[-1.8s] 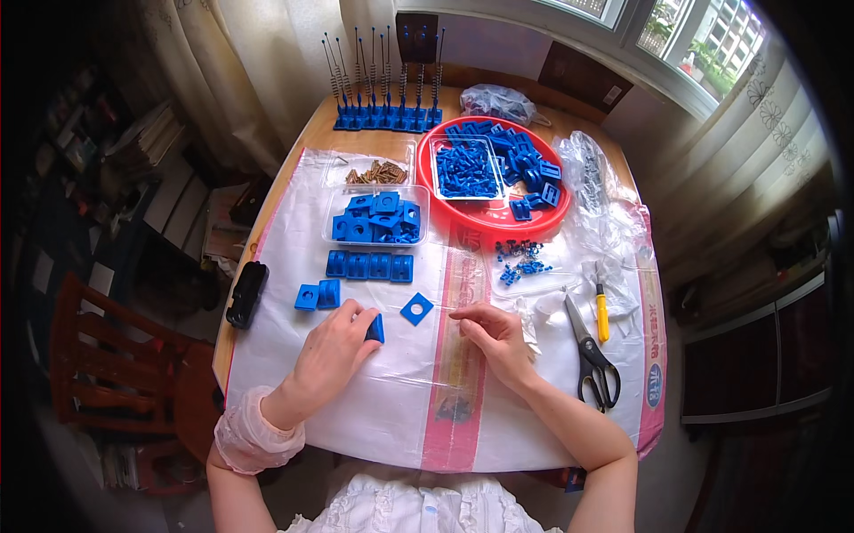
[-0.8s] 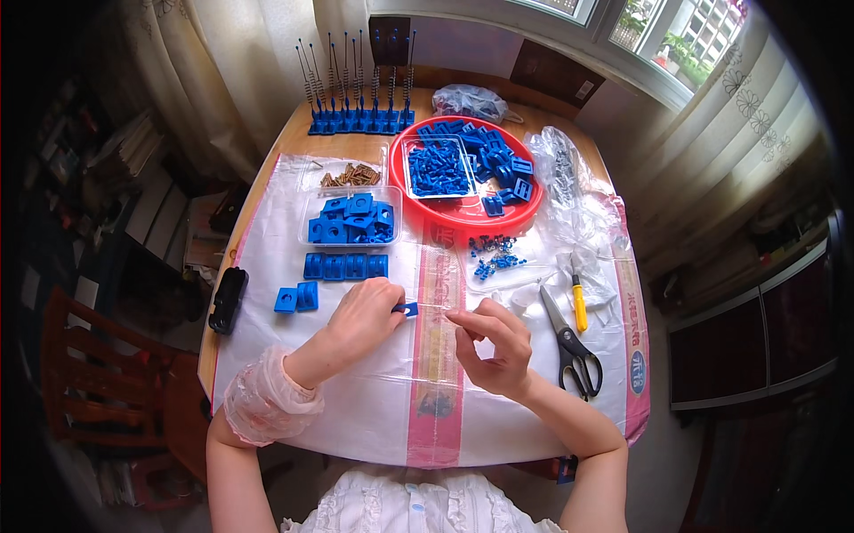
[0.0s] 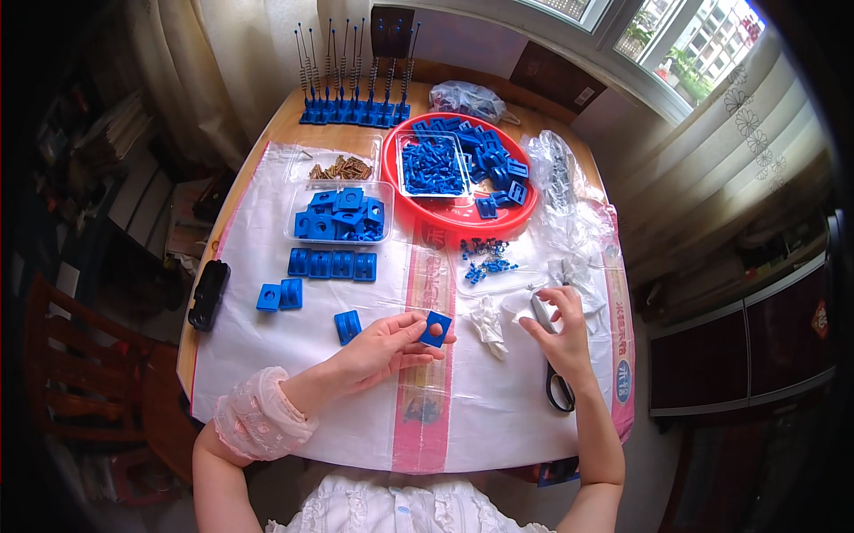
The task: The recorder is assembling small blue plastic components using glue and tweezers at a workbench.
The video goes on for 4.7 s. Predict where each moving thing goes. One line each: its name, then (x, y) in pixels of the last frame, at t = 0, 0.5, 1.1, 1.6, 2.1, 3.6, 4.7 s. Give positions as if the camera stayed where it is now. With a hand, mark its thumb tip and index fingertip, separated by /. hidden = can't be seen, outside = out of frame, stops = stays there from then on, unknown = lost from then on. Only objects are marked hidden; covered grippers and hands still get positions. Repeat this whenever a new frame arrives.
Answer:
flat blue square plate with round hole: (435, 329) (435, 327) (418, 312) (417, 309) (416, 309) (420, 315) (419, 316)
small white glue bottle: (515, 304) (531, 287) (522, 298) (528, 306) (528, 309) hidden (535, 314)
left hand: (425, 319)/(442, 328) (423, 321)/(445, 324) (404, 311)/(435, 308) (397, 303)/(430, 304) (398, 303)/(431, 305) (404, 309)/(433, 312) (404, 310)/(433, 312)
right hand: (528, 320)/(539, 296) (520, 298)/(525, 285) (527, 300)/(517, 295) (525, 301)/(520, 306) (532, 307)/(525, 310) unknown

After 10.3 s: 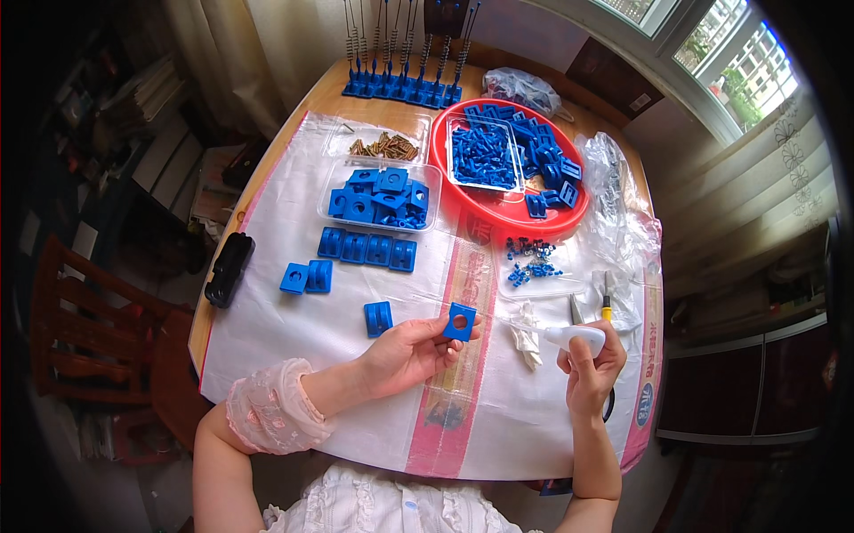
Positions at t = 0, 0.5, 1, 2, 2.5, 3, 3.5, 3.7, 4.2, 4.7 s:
flat blue square plate with round hole: (459, 321) (458, 319) (458, 321) (451, 310) (451, 311) (451, 311) (449, 307) (447, 305) (444, 299) (445, 298)
small white glue bottle: (580, 340) (583, 338) (580, 339) (591, 334) (587, 334) (587, 334) (594, 323) stops
left hand: (444, 313)/(473, 318) (443, 310)/(473, 314) (444, 312)/(474, 317) (435, 300)/(460, 306) (435, 301)/(460, 306) (435, 301)/(461, 306) (432, 297)/(454, 308) (429, 294)/(450, 304) stops
right hand: (573, 336)/(578, 340) (576, 335)/(579, 338) (574, 335)/(577, 340) (590, 327)/(592, 336) (584, 329)/(586, 334) (584, 328)/(586, 335) (603, 317)/(599, 326) (601, 315)/(598, 324) (596, 317)/(595, 325) (594, 317)/(593, 326)

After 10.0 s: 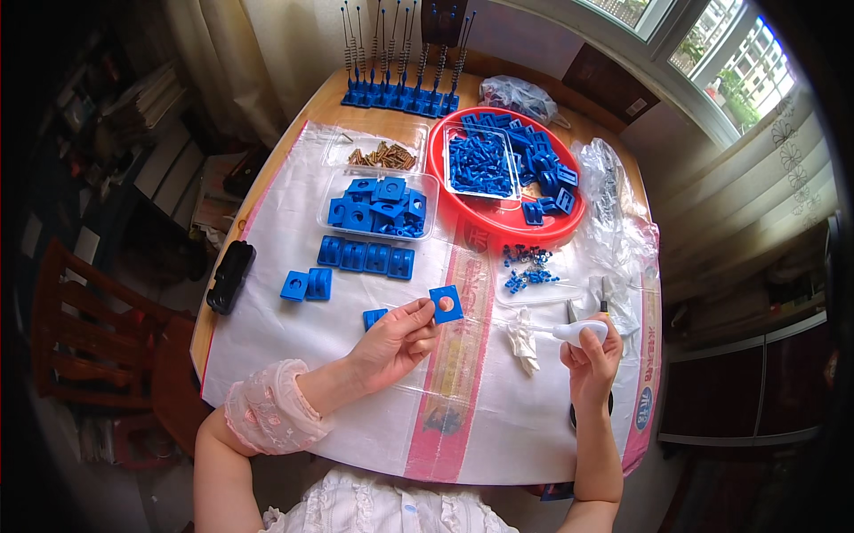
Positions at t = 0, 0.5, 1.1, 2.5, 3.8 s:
left hand: (429, 303)/(440, 306) (430, 302)/(443, 306) (436, 307)/(450, 304) (448, 313)/(454, 321) (445, 310)/(452, 318)

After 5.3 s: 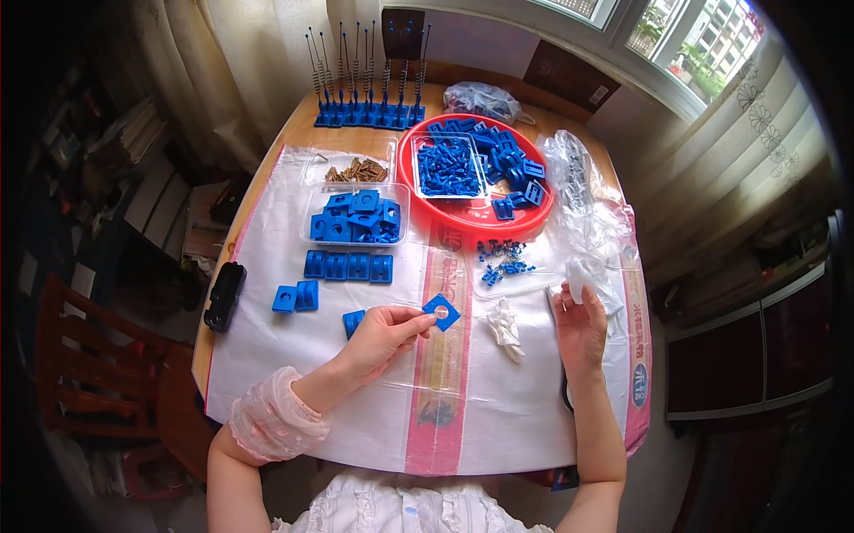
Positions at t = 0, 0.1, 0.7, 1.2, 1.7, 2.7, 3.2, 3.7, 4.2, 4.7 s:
small white glue bottle: (578, 281) (580, 279) (572, 289) (541, 298) (534, 303) stops
right hand: (589, 289)/(578, 275) (588, 289)/(581, 273) (566, 294)/(575, 279) (535, 306)/(544, 298) (532, 309)/(541, 308) (530, 310)/(539, 310) (528, 309)/(540, 311) (527, 311)/(541, 309) (553, 315)/(570, 289) (482, 367)/(477, 331)

